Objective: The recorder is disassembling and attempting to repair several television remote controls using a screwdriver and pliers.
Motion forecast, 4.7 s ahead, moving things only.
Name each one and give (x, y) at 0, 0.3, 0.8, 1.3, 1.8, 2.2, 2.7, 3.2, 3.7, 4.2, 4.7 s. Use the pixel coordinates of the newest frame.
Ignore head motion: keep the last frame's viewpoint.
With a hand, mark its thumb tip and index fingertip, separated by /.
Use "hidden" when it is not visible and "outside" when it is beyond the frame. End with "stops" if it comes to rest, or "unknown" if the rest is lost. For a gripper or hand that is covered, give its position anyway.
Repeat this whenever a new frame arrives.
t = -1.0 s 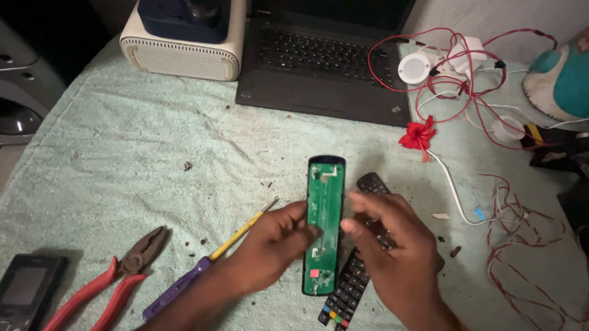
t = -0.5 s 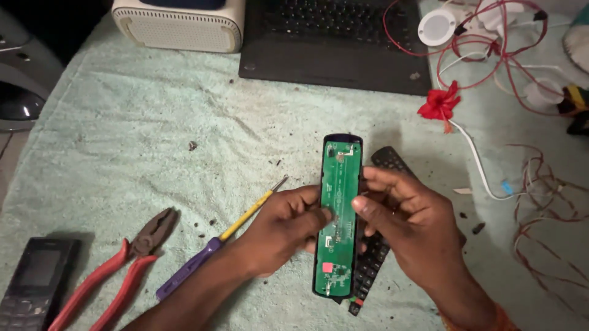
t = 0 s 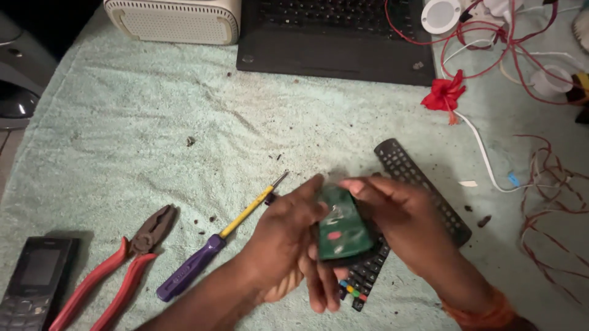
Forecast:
black remote casing with green circuit board: (341, 221) (354, 225) (340, 204) (359, 227) (357, 234) (350, 218) (349, 223) (347, 221) (354, 218) (369, 233) (344, 211)
left hand: (321, 212)/(331, 183) (321, 210)/(332, 184) (327, 222)/(300, 143) (318, 234)/(337, 193) (318, 234)/(341, 203) (334, 235)/(329, 188) (338, 239)/(340, 181) (340, 230)/(344, 185) (336, 235)/(332, 185) (320, 237)/(342, 200) (330, 225)/(271, 170)
right hand: (357, 189)/(341, 188) (355, 192)/(338, 195) (363, 206)/(389, 149) (367, 234)/(434, 187) (365, 238)/(401, 220) (371, 224)/(415, 166) (370, 222)/(397, 150) (368, 222)/(393, 149) (366, 224)/(391, 158) (384, 219)/(374, 203) (376, 272)/(382, 260)

